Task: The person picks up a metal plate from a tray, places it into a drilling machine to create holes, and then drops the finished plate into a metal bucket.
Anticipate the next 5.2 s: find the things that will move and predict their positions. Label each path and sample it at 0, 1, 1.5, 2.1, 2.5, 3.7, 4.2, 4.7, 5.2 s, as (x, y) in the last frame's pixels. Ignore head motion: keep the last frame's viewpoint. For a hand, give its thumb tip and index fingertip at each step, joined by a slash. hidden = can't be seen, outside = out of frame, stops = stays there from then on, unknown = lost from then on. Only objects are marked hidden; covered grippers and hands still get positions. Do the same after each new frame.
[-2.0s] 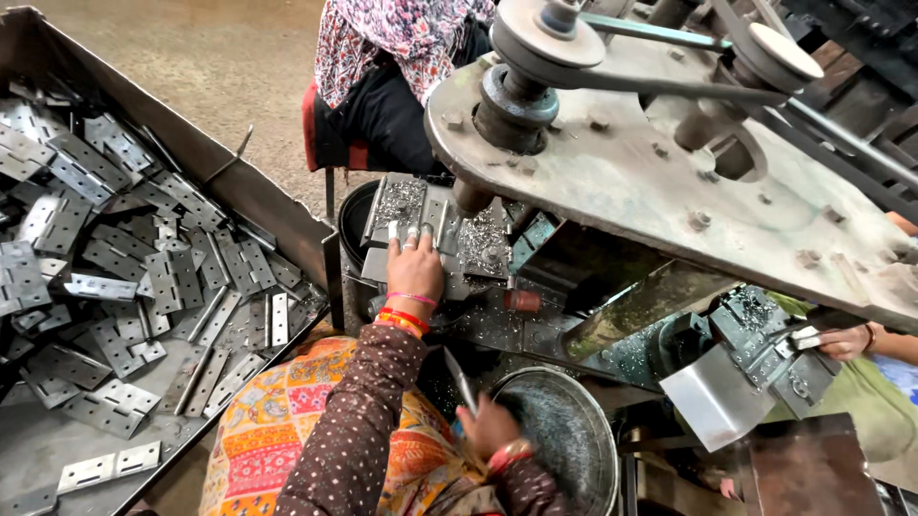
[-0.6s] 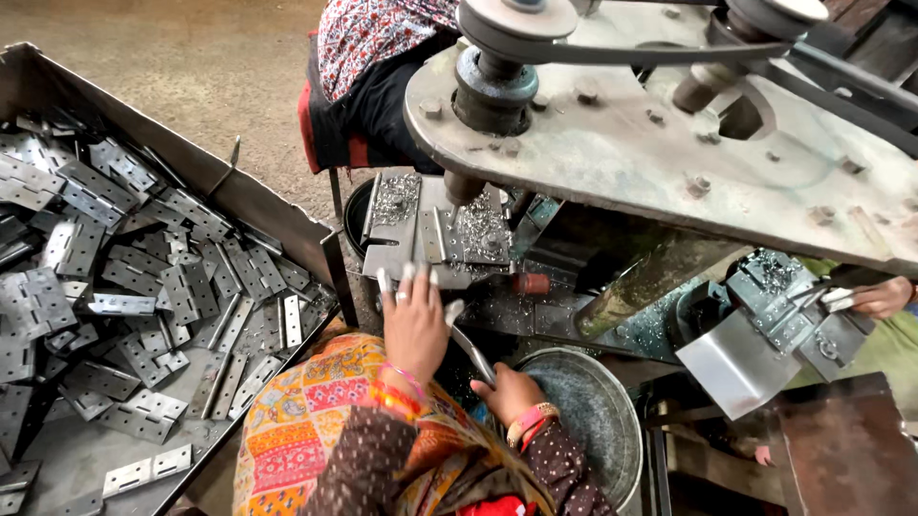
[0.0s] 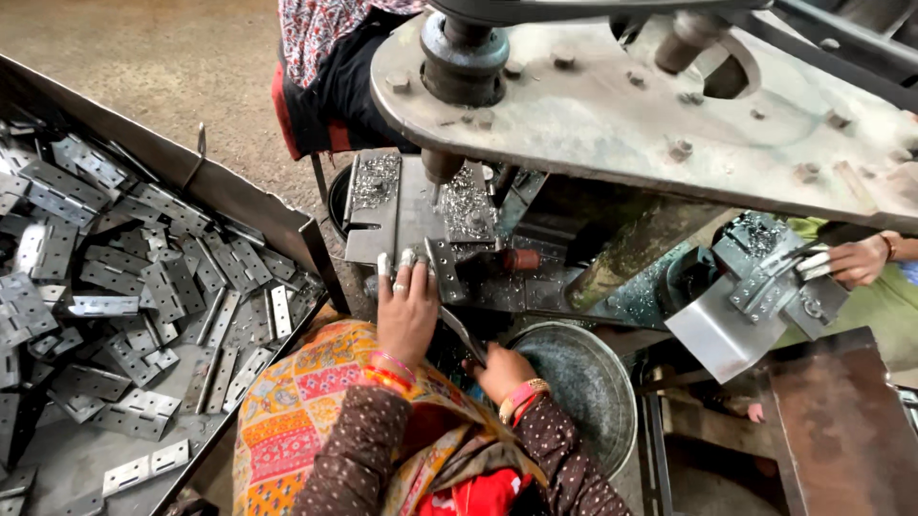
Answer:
steel hinge plate: (435, 271) (427, 235) (419, 221) (416, 214) (420, 212) (416, 199) (415, 188) stops
steel hinge plate: (146, 467) (146, 467) (146, 467) (146, 467) (146, 467) (146, 467) (146, 467) (117, 489) (116, 509)
left hand: (433, 295)/(428, 276) (428, 258)/(417, 240) (415, 255)/(410, 246) (413, 241)/(409, 234) (415, 242)/(412, 234) (407, 240)/(408, 233) (404, 258)/(404, 255) (109, 484)/(120, 460) (122, 509)/(117, 498)

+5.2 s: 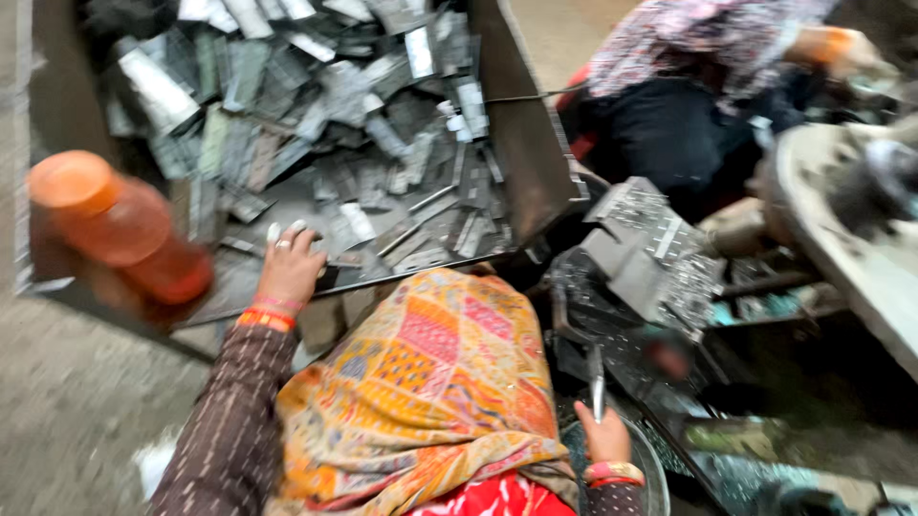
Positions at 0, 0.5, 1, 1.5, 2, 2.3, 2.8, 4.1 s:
steel hinge plate: (668, 241) (668, 241) (668, 241) (673, 241) (675, 239) (673, 236) (680, 225) hidden
steel hinge plate: (313, 264) (639, 249) (656, 279) (662, 275) (664, 274) (664, 273) (668, 263) (681, 248)
bent metal drill lever handle: (595, 384) (585, 391) (594, 387) (571, 395) (578, 393) (559, 393) (561, 392) (570, 398)
left hand: (315, 268)/(318, 258) (607, 277)/(627, 257) (632, 308)/(627, 298) (637, 296)/(636, 285) (641, 294)/(638, 282) (635, 295)/(632, 284) (645, 284)/(642, 276) (649, 275)/(649, 266)
right hand: (574, 400)/(585, 418) (568, 410)/(579, 423) (576, 404)/(593, 423) (559, 411)/(565, 421) (563, 410)/(569, 429) (545, 411)/(555, 420) (548, 407)/(557, 417) (557, 411)/(563, 424)

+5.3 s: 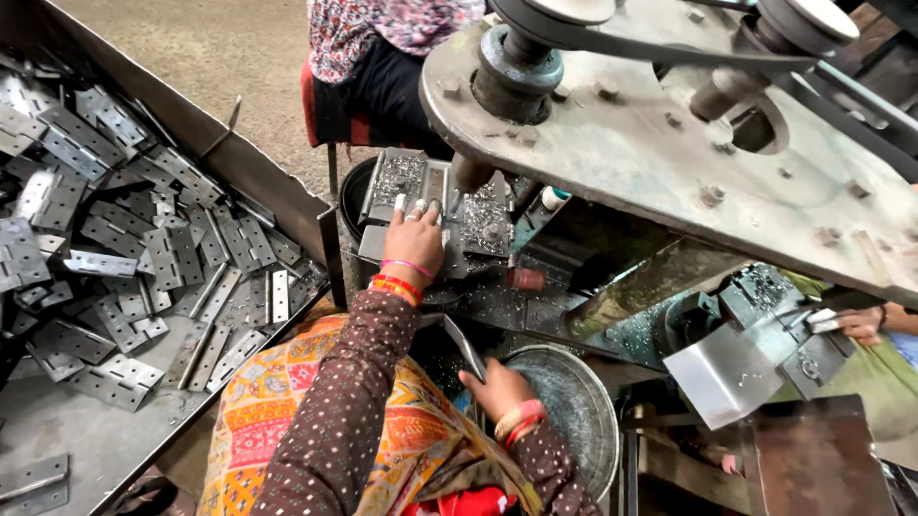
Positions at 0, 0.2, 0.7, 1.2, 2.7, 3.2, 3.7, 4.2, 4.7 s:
steel hinge plate: (443, 193) (430, 226) (448, 226) (433, 255) (437, 223) (437, 208) (447, 199) (442, 193) (447, 189)
left hand: (438, 236)/(435, 234) (441, 279)/(438, 277) (452, 252)/(448, 242) (453, 282)/(428, 252) (435, 251)/(429, 241) (429, 242)/(427, 236) (441, 232)/(438, 226) (431, 239)/(431, 231) (438, 255)/(436, 255)
right hand: (462, 377)/(485, 379) (463, 369)/(488, 369) (463, 369)/(486, 372) (460, 371)/(484, 371) (454, 387)/(469, 388) (452, 388)/(467, 387) (459, 383)/(475, 386) (464, 376)/(484, 375) (449, 380)/(471, 380)

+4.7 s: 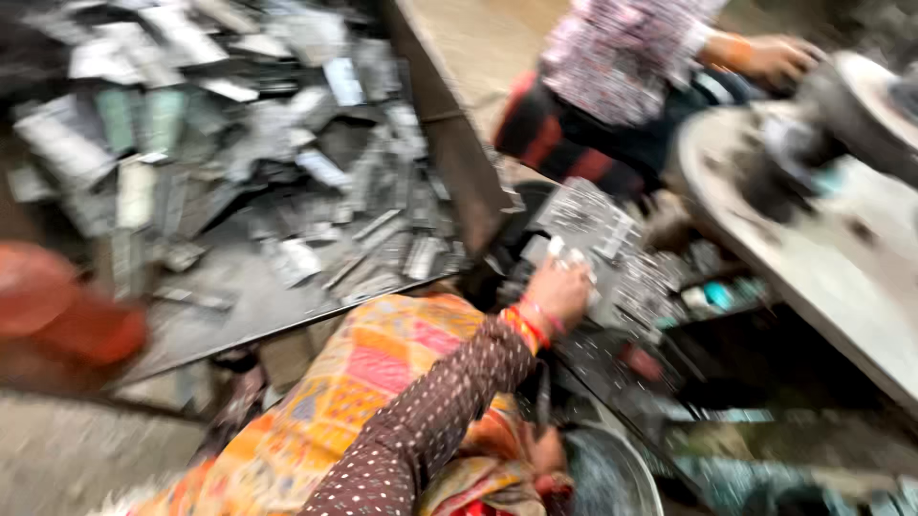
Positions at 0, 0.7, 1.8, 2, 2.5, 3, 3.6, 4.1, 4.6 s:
steel hinge plate: (610, 241) (603, 232) (603, 232) (603, 232) (603, 232) (613, 226) (616, 217) (619, 216) hidden
steel hinge plate: (291, 261) (266, 273) (303, 298) (382, 243) (596, 286) (594, 268) (598, 257) (606, 254) (614, 243)
bent metal drill lever handle: (542, 401) (567, 381) (548, 388) (552, 390) (554, 393) (533, 400) (535, 399) (547, 403) (553, 394)
left hand: (582, 295)/(579, 294) (283, 284)/(280, 282) (295, 293)/(307, 290) (370, 244)/(389, 234) (581, 315)/(585, 299) (575, 291)/(576, 279) (583, 280)/(581, 274) stops
right hand: (521, 411)/(537, 423) (547, 403)/(561, 419) (535, 406)/(552, 416) (538, 410)/(554, 421) (540, 416)/(558, 427) (526, 417)/(539, 422) (523, 418)/(535, 427) (534, 426)/(546, 434) (539, 419)/(555, 432)

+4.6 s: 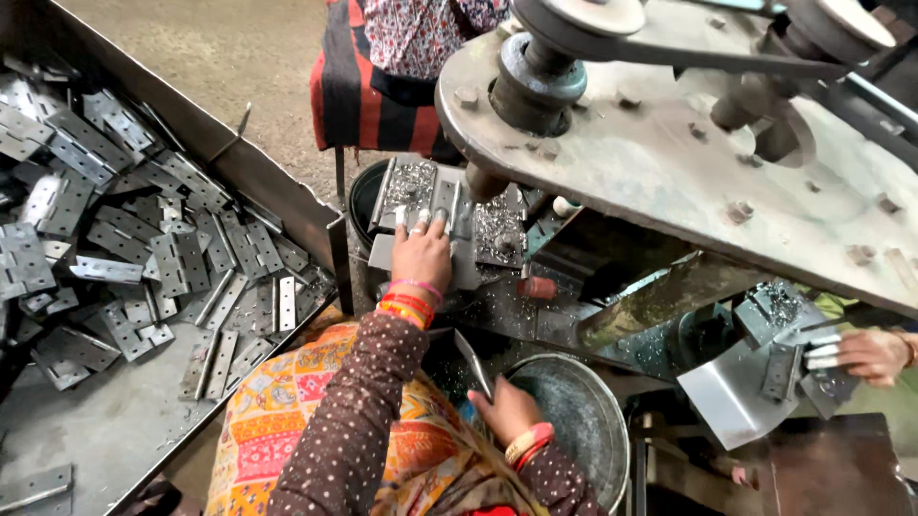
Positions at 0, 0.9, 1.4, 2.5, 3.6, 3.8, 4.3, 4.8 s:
steel hinge plate: (453, 205) (450, 277) (428, 249) (441, 235) (435, 227) (436, 233) (441, 229) (446, 226)
bent metal drill lever handle: (475, 365) (481, 361) (475, 360) (469, 369) (463, 369) (463, 363) (459, 377) (467, 372)
left hand: (442, 246)/(441, 241) (451, 317)/(450, 296) (459, 272)/(460, 251) (439, 260)/(434, 251) (433, 259)/(430, 251) (432, 261)/(427, 251) (434, 261)/(429, 250) (440, 257)/(437, 246)
right hand: (472, 395)/(492, 397) (473, 383)/(497, 381) (472, 390)/(493, 387) (465, 394)/(486, 393) (458, 396)/(474, 399) (461, 393)/(482, 393) (456, 396)/(472, 396) (465, 399)/(483, 399)

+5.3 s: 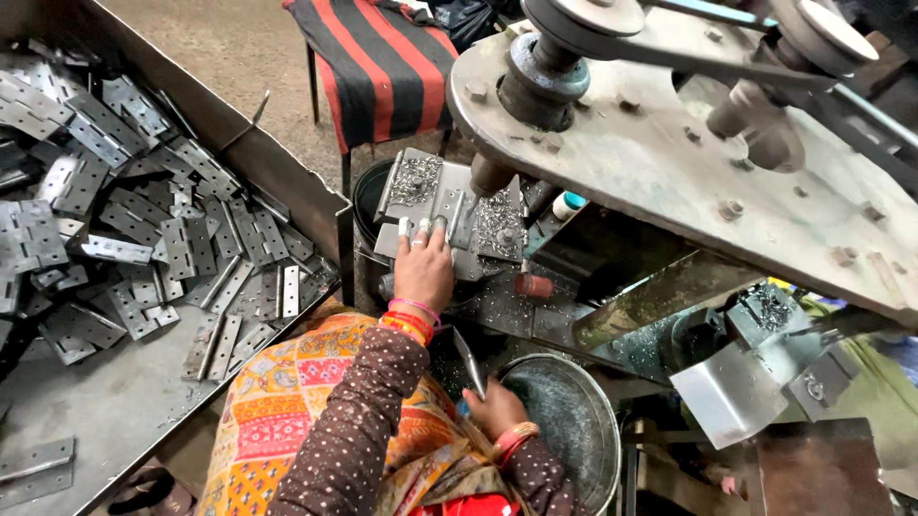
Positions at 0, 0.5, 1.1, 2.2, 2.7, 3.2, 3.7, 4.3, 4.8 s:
steel hinge plate: (455, 216) (454, 210) (451, 197) (451, 196) (451, 196) (451, 196) (451, 196) (451, 196) (459, 183)
steel hinge plate: (211, 347) (211, 347) (211, 347) (214, 333) (173, 342) (186, 344) (302, 256) (446, 255) (448, 230)
left hand: (442, 257)/(440, 247) (445, 252)/(443, 242) (452, 242)/(447, 241) (221, 336)/(214, 337) (165, 359)/(154, 355) (173, 367)/(168, 364) (297, 286)/(295, 266) (451, 292)/(440, 270) (451, 262)/(441, 246)

